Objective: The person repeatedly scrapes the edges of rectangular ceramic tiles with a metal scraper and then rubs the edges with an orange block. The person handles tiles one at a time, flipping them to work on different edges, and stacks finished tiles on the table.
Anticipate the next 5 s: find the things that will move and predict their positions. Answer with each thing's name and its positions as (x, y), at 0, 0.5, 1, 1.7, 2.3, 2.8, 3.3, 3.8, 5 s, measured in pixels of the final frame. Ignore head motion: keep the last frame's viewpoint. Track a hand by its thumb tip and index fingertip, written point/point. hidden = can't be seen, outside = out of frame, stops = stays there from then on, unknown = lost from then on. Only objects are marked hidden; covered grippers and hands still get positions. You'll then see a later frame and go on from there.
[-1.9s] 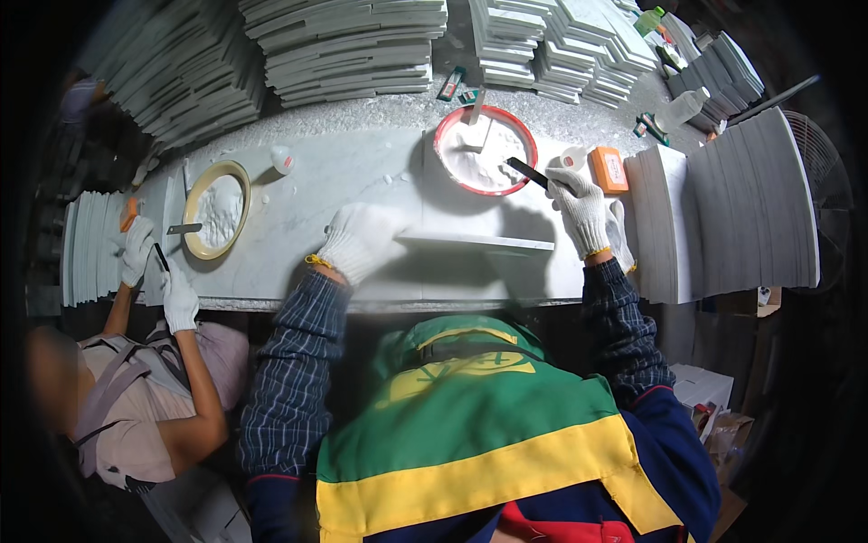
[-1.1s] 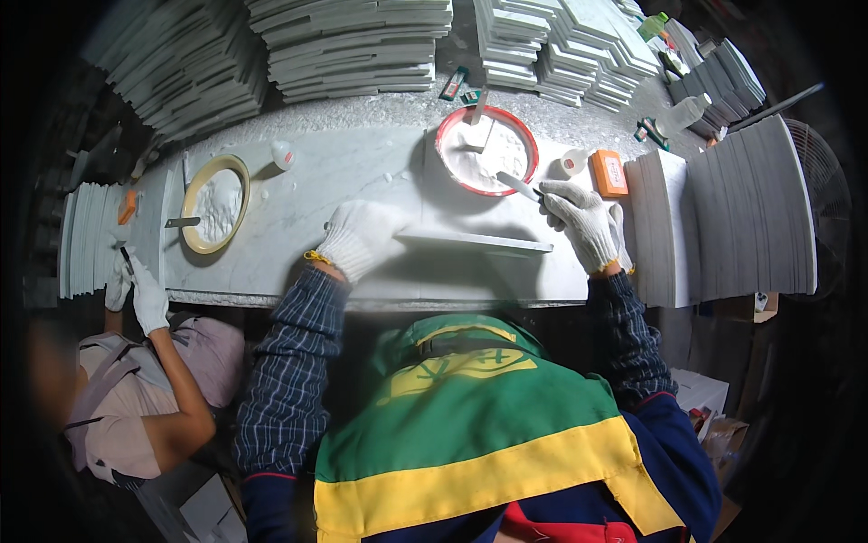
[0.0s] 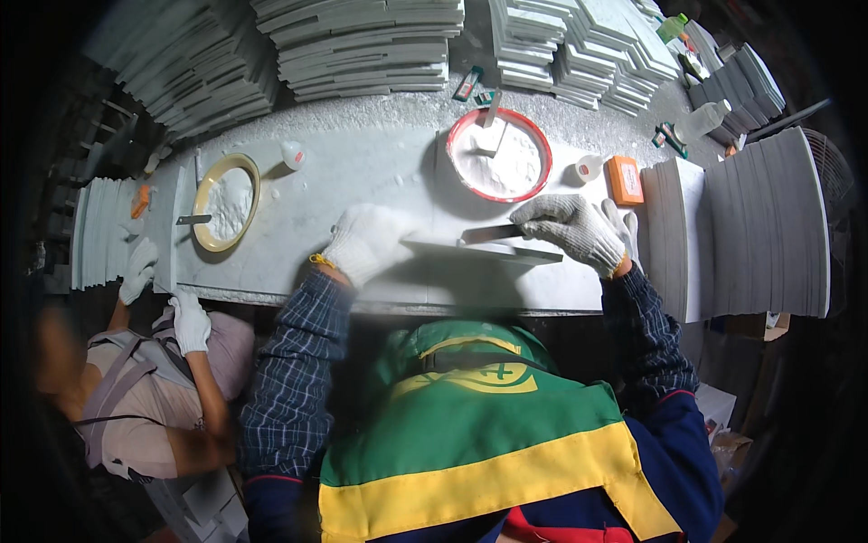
white marble-patterned rectangular tile: (465, 247) (466, 248) (466, 248) (468, 247) (467, 245) (488, 248) (458, 241) stops
flat metal scraper blade: (492, 233) (495, 229) (496, 217) (489, 230) (566, 260) (577, 278) (503, 257) (499, 241) (483, 237)
left hand: (413, 251)/(414, 231) (409, 250)/(417, 232) (414, 252)/(418, 234) (415, 250)/(414, 231) (419, 255)/(425, 231) (462, 264)/(506, 230) (409, 251)/(428, 209) (413, 252)/(418, 236) (414, 252)/(424, 236)
right hand: (523, 231)/(514, 217) (525, 229)/(516, 213) (535, 224)/(527, 210) (525, 229)/(511, 216) (563, 298)/(555, 261) (559, 309)/(565, 279) (508, 292)/(525, 252) (506, 277)/(511, 234) (497, 274)/(490, 238)

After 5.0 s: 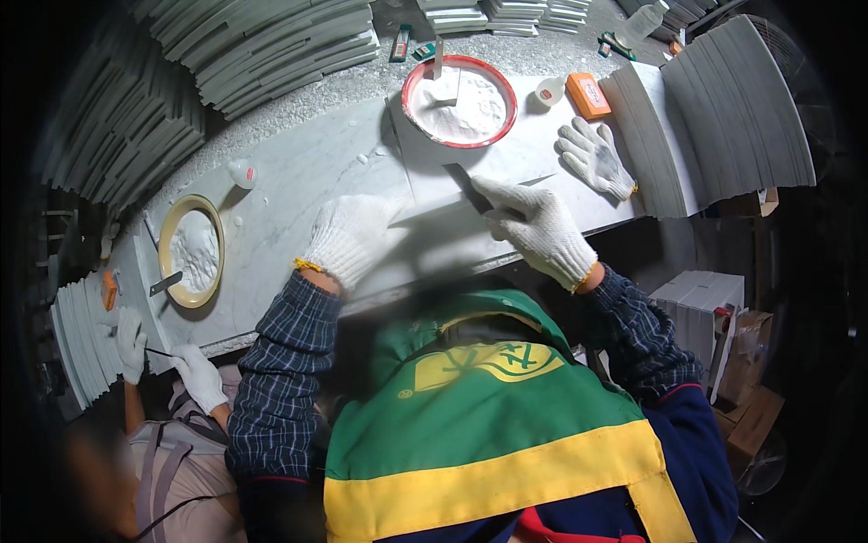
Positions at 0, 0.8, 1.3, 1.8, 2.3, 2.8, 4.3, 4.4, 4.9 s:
white marble-patterned rectangular tile: (445, 205) (447, 205) (439, 207) (440, 207) (445, 205) (449, 202) (463, 220) (467, 225) (482, 225)
flat metal scraper blade: (469, 189) (477, 188) (457, 190) (458, 194) (538, 170) (435, 194) (508, 112) stops
left hand: (402, 228)/(405, 208) (402, 230)/(403, 212) (401, 229)/(400, 212) (400, 231)/(404, 212) (405, 230)/(405, 210) (393, 230)/(390, 214) (406, 275)/(417, 220) (410, 282)/(423, 228) (435, 283)/(434, 225)
right hand: (496, 222)/(476, 188) (497, 219)/(477, 189) (494, 216)/(471, 186) (486, 223)/(463, 191) (550, 208)/(545, 166) (455, 185)/(436, 182) (565, 125)/(560, 110) (584, 185)/(571, 179) (497, 239)/(488, 253)

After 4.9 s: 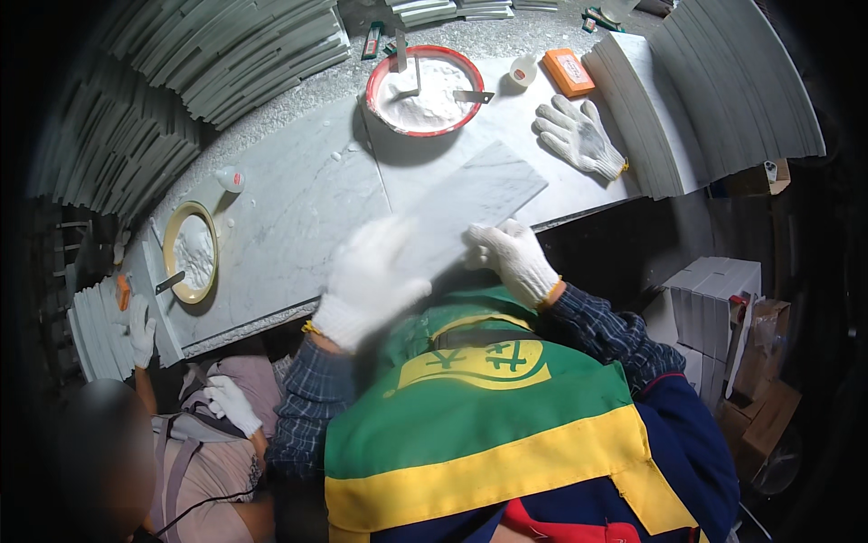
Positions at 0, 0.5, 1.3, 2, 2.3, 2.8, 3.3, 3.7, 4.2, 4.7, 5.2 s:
white marble-patterned rectangular tile: (454, 213) (498, 197) (495, 213) (485, 214) (479, 213) (493, 216) (504, 218) (505, 230) (502, 224) stops
orange sanding block: (568, 72) (568, 72) (568, 72) (568, 72) (550, 66) (614, 246) (526, 256) (511, 268) (540, 249) (570, 254) (547, 231)
left hand: (409, 273)/(405, 215) (470, 192)/(468, 188) (471, 203)/(461, 196) (454, 209)/(446, 208) (453, 217)/(443, 212) (470, 201)/(464, 179) (479, 218)/(475, 179) (482, 222)/(486, 182) stops
right hand: (470, 226)/(466, 241) (523, 232)/(538, 192) (523, 246)/(519, 232) (586, 155)/(587, 139) (547, 75)/(559, 52) (614, 242)/(633, 231) (529, 256)/(543, 236) (510, 260)/(540, 257) (534, 243)/(561, 243) (562, 247)/(590, 252) (531, 252)/(553, 230)

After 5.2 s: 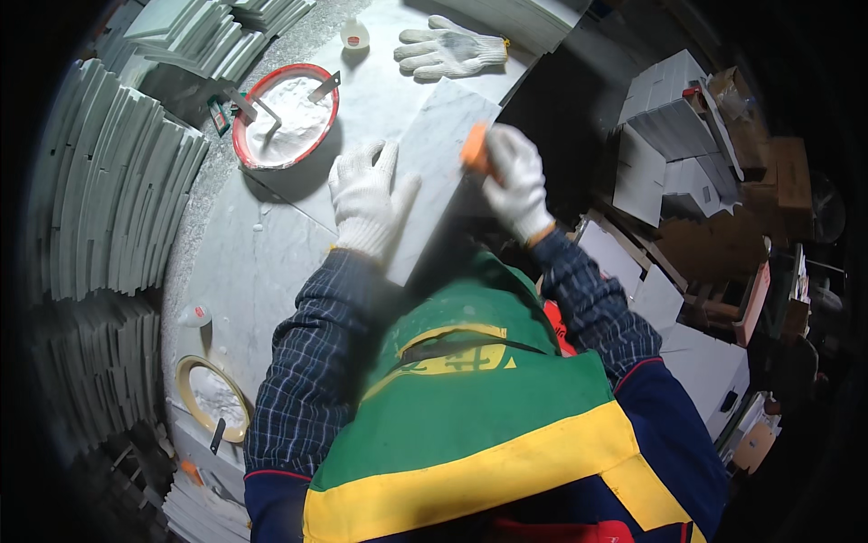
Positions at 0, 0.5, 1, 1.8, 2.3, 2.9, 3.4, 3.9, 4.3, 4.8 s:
orange sanding block: (477, 148) (519, 110) (527, 88) (394, 9) stops
spare white knit glove: (450, 50) (450, 50) (450, 50) (450, 50) (450, 50) (450, 50) (450, 50) (441, 53) (454, 52) (494, 47)
left hand: (414, 181)/(391, 144) (414, 180)/(392, 145) (418, 182)/(394, 144) (400, 180)/(374, 148) (394, 171)/(369, 144) (392, 178)/(365, 150) (393, 175)/(368, 149) stops
right hand: (479, 176)/(482, 143) (514, 134)/(522, 99) (514, 113)/(525, 78) (490, 80)/(482, 54) (473, 213)/(443, 179) (490, 180)/(471, 146) (477, 222)/(444, 214) (471, 45)/(468, 20) (481, 46)/(474, 37) (505, 55)/(501, 46)

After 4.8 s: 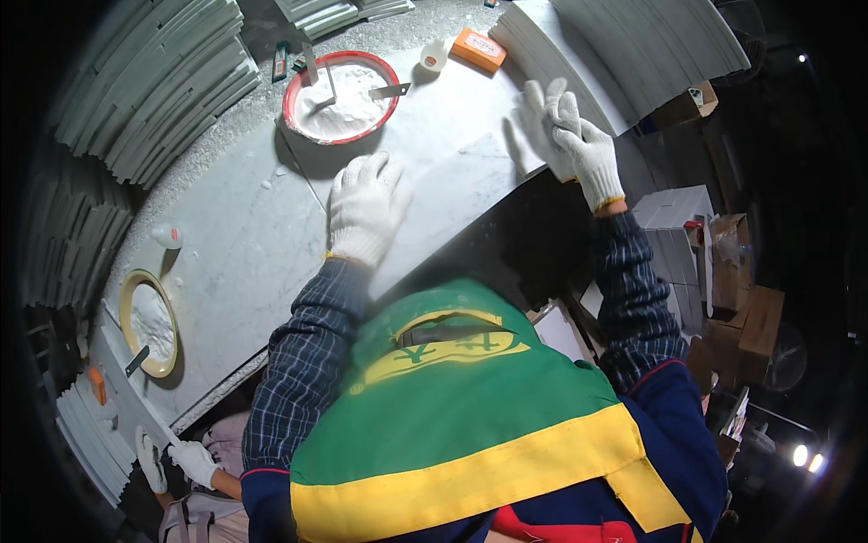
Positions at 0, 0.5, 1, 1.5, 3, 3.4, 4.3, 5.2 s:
white marble-patterned rectangular tile: (441, 204) (434, 213) (422, 219) (431, 211) (435, 212) (414, 224) (417, 219) (426, 216)
spare white knit glove: (547, 125) (484, 182) (451, 211) (480, 197) (548, 103) (451, 215) (504, 100) (502, 93)
left hand: (406, 190)/(398, 167) (411, 190)/(401, 164) (412, 184)/(402, 166) (414, 188)/(405, 163) (351, 242)/(343, 222) (352, 241)/(346, 226) (299, 231)/(288, 202) (375, 309)/(338, 243)
right hand: (551, 135)/(550, 125) (465, 218)/(462, 179) (457, 226)/(446, 191) (465, 226)/(464, 187) (550, 112)/(552, 105) (443, 241)/(438, 201) (476, 202)/(468, 160) (477, 124)/(488, 94)

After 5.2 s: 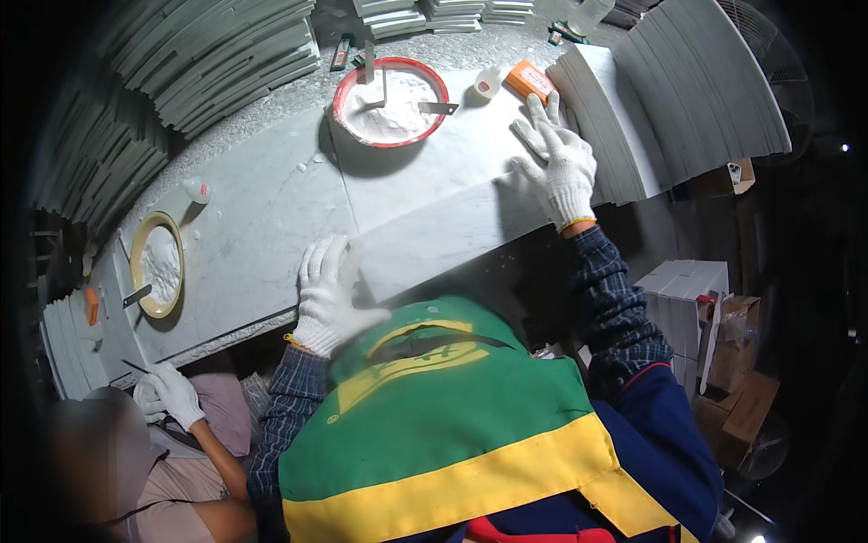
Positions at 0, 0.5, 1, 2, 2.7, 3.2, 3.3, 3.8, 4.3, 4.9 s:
white marble-patterned rectangular tile: (446, 235) (444, 228) (440, 229) (457, 222) (458, 222) (442, 228) (444, 229) (448, 228) (440, 228) (468, 219)
spare white knit glove: (545, 133) (553, 168) (502, 218) (363, 204) (358, 202) (555, 153) (574, 139) (550, 120) stops
left hand: (377, 310)/(357, 240) (368, 292)/(361, 221) (376, 289)/(366, 218) (383, 276)/(344, 200) (380, 277)/(343, 200) (383, 287)/(347, 202) (382, 287)/(348, 202) (373, 293)/(371, 237) (376, 292)/(362, 224) (383, 278)/(348, 206)
right hand: (515, 158)/(532, 131) (585, 166)/(564, 143) (519, 199)/(507, 185) (378, 237)/(365, 219) (364, 235)/(347, 209) (566, 146)/(563, 140) (584, 126)/(579, 117) (573, 194)/(589, 173) (463, 249)/(451, 235) (391, 256)/(384, 233)

